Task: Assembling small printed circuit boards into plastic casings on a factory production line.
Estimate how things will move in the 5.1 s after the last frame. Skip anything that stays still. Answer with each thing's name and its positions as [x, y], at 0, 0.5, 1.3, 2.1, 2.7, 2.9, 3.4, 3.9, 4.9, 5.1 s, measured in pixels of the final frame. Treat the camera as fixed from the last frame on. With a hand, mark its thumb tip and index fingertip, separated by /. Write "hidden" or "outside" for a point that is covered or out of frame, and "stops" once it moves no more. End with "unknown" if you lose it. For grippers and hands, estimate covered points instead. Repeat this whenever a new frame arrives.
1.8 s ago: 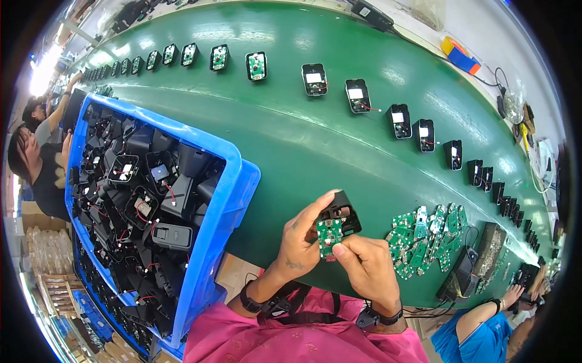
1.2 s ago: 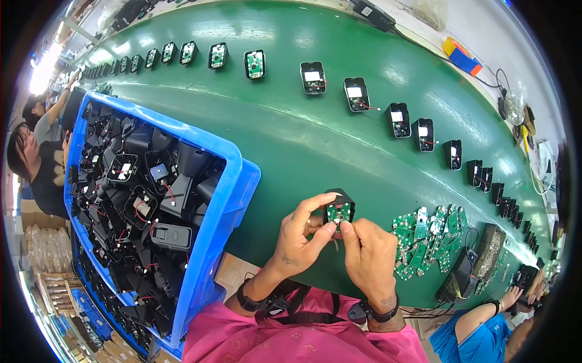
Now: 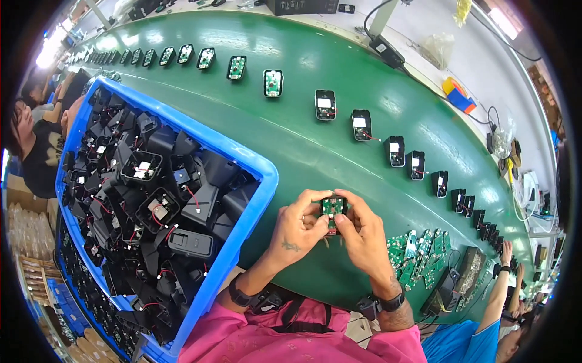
black plastic casing: [333, 213] [336, 205] [359, 112] [352, 118] stops
green circuit board: [333, 211] [334, 204] [357, 111] [352, 117] stops
black plastic casing: [361, 125] [361, 125] [338, 161] [344, 280] [358, 272] [370, 263] [365, 251] [374, 255] [363, 247] [351, 243]
green circuit board: hidden hidden hidden hidden [425, 237] [422, 259] [400, 254] [378, 258] [368, 257] [354, 256]
left hand: [323, 218]/[326, 193] [325, 203]/[324, 183] [353, 177]/[335, 143] [346, 293]/[355, 254] [370, 286]/[365, 250] [385, 284]/[378, 242] [381, 267]/[376, 225] [376, 276]/[383, 232] [370, 257]/[368, 232] [358, 257]/[359, 236]
right hand: [340, 217]/[337, 192] [337, 227]/[339, 183] [363, 129]/[371, 102] [364, 274]/[366, 268] [425, 248]/[429, 241] [426, 253]/[419, 246] [398, 252]/[393, 238] [389, 254]/[395, 240] [369, 260]/[362, 256] [366, 259]/[359, 256]

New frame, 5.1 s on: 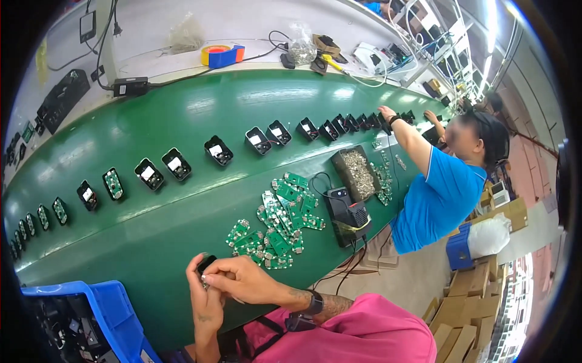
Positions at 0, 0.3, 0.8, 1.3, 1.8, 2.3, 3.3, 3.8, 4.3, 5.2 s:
black plastic casing: [206, 267] [191, 273] [209, 272] [211, 270] [195, 262] [180, 280] [173, 276] [187, 265] stops
green circuit board: [206, 280] [199, 280] [215, 286] [218, 283] [205, 268] [185, 285] [180, 287] [189, 271] [186, 266] [183, 261]
left hand: [213, 276]/[202, 258] [201, 283]/[182, 258] [219, 290]/[197, 256] [223, 291]/[201, 258] [210, 274]/[184, 252] [199, 284]/[171, 261] [184, 281]/[152, 263] [191, 276]/[170, 256] [190, 274]/[177, 254] [187, 269]/[176, 249]
right hand: [208, 278]/[206, 279] [214, 280]/[213, 277] [232, 285]/[234, 283] [232, 284]/[233, 281] [216, 268]/[220, 266] [193, 271]/[198, 268] [189, 291]/[200, 290] [200, 277]/[202, 277] [198, 261]/[200, 255] [197, 258]/[184, 243]

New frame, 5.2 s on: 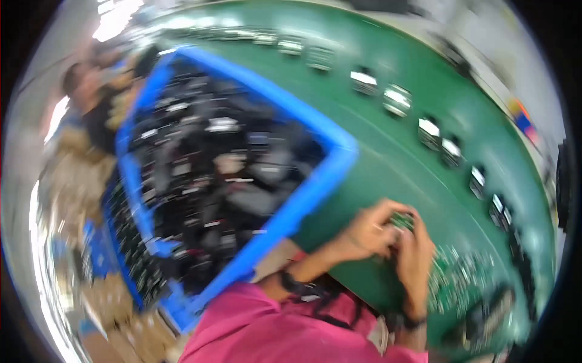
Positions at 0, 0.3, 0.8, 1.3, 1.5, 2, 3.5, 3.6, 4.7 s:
black plastic casing: [401, 223] [404, 228] [411, 225] [392, 231] [391, 231] [437, 129] [343, 66] stops
green circuit board: [401, 221] [404, 227] [410, 223] [425, 187] [430, 171] [442, 128] [343, 65] stops
black plastic casing: [429, 132] [429, 132] [429, 132] [429, 132] [429, 132] [429, 132] hidden hidden [373, 241]
left hand: [395, 228]/[404, 207] [398, 230]/[409, 211] [411, 238]/[418, 219] [373, 236]/[373, 224] [374, 238]/[373, 228] [386, 243]/[384, 220] [395, 239]/[396, 224] [395, 239]/[395, 224] [373, 255]/[373, 222]
right hand: [408, 231]/[411, 211] [412, 231]/[418, 208] [411, 229]/[418, 210] [386, 241]/[384, 204] [387, 242]/[386, 209] [442, 164]/[450, 117] [358, 57]/[366, 32] [366, 58]/[373, 34] [369, 271]/[391, 248]

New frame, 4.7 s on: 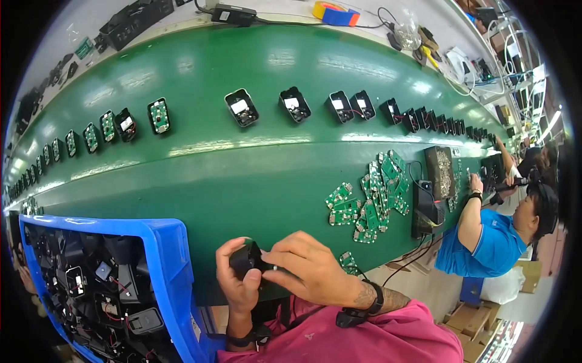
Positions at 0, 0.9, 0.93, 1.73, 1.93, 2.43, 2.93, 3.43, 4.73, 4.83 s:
black plastic casing: [246, 259] [278, 236] [278, 235] [291, 242] [293, 242] [285, 237] [286, 237] [300, 232] [279, 223] [279, 223]
green circuit board: hidden [367, 254] [366, 252] [334, 228] [332, 229] [320, 231] [328, 225] [337, 224] [281, 240] [281, 239]
left hand: [256, 271]/[235, 238] [294, 247]/[269, 219] [297, 247]/[269, 217] [306, 253]/[283, 219] [306, 252]/[286, 219] [298, 250]/[278, 217] [300, 251]/[280, 216] [315, 245]/[295, 210] [294, 238]/[270, 208] [295, 238]/[270, 209]
right hand: [269, 283]/[263, 253] [358, 258]/[366, 245] [359, 257]/[367, 245] [334, 226]/[321, 215] [336, 224]/[323, 217] [324, 225]/[310, 220] [332, 222]/[315, 223] [342, 220]/[326, 219] [286, 244]/[282, 238] [285, 242]/[281, 240]

